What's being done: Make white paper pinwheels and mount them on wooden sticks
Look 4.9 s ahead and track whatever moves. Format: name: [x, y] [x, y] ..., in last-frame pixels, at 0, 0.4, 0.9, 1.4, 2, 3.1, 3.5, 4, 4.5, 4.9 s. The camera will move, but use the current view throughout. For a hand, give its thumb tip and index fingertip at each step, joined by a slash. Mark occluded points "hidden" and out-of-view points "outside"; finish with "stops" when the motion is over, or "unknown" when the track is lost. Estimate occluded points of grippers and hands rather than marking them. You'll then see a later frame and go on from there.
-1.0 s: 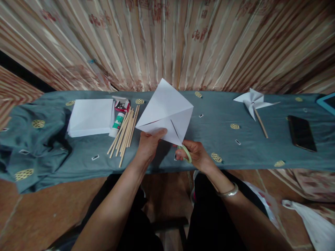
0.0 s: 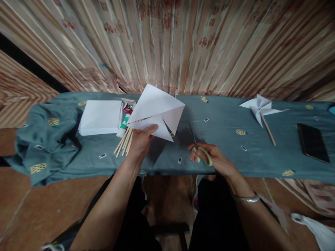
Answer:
white paper square with diagonal slits: [157, 112] [157, 114] [181, 133] [190, 124] [175, 121] [173, 114] stops
green-handled scissors: [197, 146] [196, 146] [212, 125] [217, 123] [202, 133] [189, 150] stops
left hand: [160, 126]/[152, 113] [160, 126]/[154, 117] [175, 144]/[174, 136] [173, 129]/[180, 129] [176, 130]/[171, 125] [172, 125]/[167, 121] stops
right hand: [194, 152]/[188, 152] [194, 151]/[187, 149] [201, 131]/[203, 125] [202, 126]/[207, 124] [193, 136]/[192, 136] [185, 156]/[182, 156] [185, 156]/[182, 156] [185, 157]/[182, 156] [185, 159]/[183, 157] [185, 160]/[183, 157]

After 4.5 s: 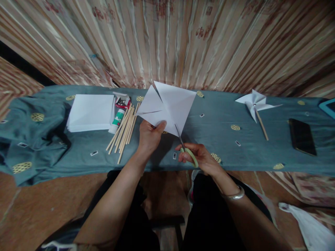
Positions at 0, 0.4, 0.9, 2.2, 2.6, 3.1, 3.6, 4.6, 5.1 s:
white paper square with diagonal slits: [167, 109] [167, 109] [169, 110] [170, 112] [173, 115] [174, 115] [174, 116] [174, 117] [162, 112]
green-handled scissors: [184, 146] [184, 146] [184, 145] [184, 145] [186, 145] [186, 145] [188, 146] [189, 146] [206, 141]
left hand: [166, 121]/[162, 116] [166, 121]/[161, 117] [168, 123]/[164, 118] [170, 125]/[167, 120] [173, 128]/[169, 125] [173, 129]/[170, 126] [174, 130]/[171, 126] [175, 130]/[172, 126] [164, 124]/[158, 113]
right hand: [179, 155]/[177, 153] [178, 156]/[177, 153] [179, 156]/[177, 151] [178, 153]/[177, 146] [178, 153]/[177, 146] [179, 153]/[177, 150] [179, 153]/[179, 150] [179, 154]/[179, 149] [204, 146]/[196, 145]

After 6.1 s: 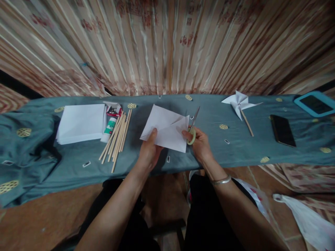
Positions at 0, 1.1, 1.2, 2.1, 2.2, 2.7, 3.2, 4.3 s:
white paper square with diagonal slits: [166, 128] [155, 115] [155, 116] [154, 115] [154, 115] [153, 115] [156, 117] [161, 121]
green-handled scissors: [193, 128] [178, 151] stops
left hand: [158, 128]/[158, 123] [141, 117]/[141, 110] [141, 117]/[141, 110] [142, 117]/[143, 109] [142, 117]/[142, 109] [141, 117]/[139, 109] [144, 118]/[144, 112] [150, 122]/[152, 117]
right hand: [182, 132]/[184, 131] [177, 157]/[171, 157] [176, 157]/[171, 157] [175, 159]/[171, 157] stops

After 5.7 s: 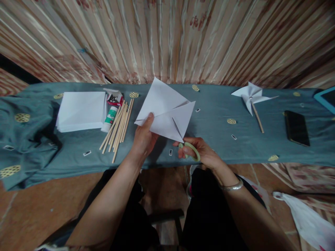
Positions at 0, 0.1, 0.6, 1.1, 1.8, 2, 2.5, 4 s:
white paper square with diagonal slits: [165, 112] [165, 112] [164, 111] [164, 112] [163, 111] [165, 111] [165, 111] [154, 122]
green-handled scissors: [184, 144] [184, 144] [184, 143] [184, 144] [182, 143] [183, 144] [184, 143] [195, 128]
left hand: [154, 112]/[156, 109] [154, 112]/[156, 109] [153, 112]/[155, 107] [153, 111]/[155, 108] [153, 112]/[155, 109] [154, 113]/[156, 110] [154, 113]/[156, 110] [150, 122]/[149, 117]
right hand: [179, 149]/[174, 149] [180, 149]/[174, 150] [178, 149]/[174, 149] [180, 149]/[174, 151] [176, 150]/[174, 149] [175, 151]/[174, 149] [174, 150]/[175, 149] [193, 135]/[197, 124]

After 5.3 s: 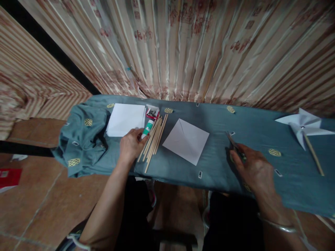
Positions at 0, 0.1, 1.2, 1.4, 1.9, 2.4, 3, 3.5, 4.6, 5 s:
green and white glue stick: [148, 128] [148, 128] [204, 151] [211, 146] [205, 146] [203, 131] [194, 133] [193, 134] [191, 138] [194, 138]
white glue stick cap: [144, 137] [144, 137] [185, 161] [177, 160] hidden hidden hidden hidden hidden hidden
left hand: [147, 135]/[145, 132] [147, 135]/[145, 131] [192, 162]/[191, 156] [184, 161]/[184, 154] [182, 164]/[181, 152] [193, 160]/[192, 147] stops
right hand: [232, 152]/[236, 144] [231, 152]/[235, 143] [204, 149]/[201, 149] [213, 141]/[210, 143] [213, 139]/[210, 143] [195, 134]/[198, 130] [188, 136]/[189, 131] [187, 137]/[188, 132] [185, 141]/[185, 136] [187, 141]/[188, 138]

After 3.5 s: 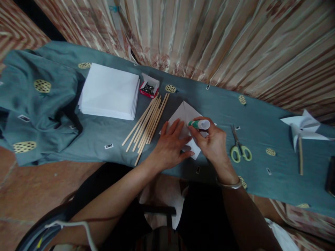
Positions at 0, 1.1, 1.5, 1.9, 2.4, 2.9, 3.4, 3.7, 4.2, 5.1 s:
green and white glue stick: [198, 125] [195, 129] [198, 129] [200, 128] [200, 126] [201, 124] [211, 125] [208, 136] [200, 146] [186, 152]
left hand: [194, 155]/[192, 139] [193, 154]/[190, 140] [192, 154]/[190, 140] [193, 155]/[191, 139] [193, 155]/[192, 138] [193, 155]/[191, 139] [190, 156]/[186, 129] [172, 159]/[171, 147] [180, 157]/[179, 145] [175, 158]/[173, 143]
right hand: [191, 128]/[193, 122] [188, 132]/[189, 126] [191, 133]/[192, 128] [192, 131]/[194, 126] [192, 129]/[193, 125] [193, 126]/[194, 123] [218, 121]/[204, 124] [209, 134]/[200, 132] [204, 148]/[198, 144] [191, 155]/[185, 149]

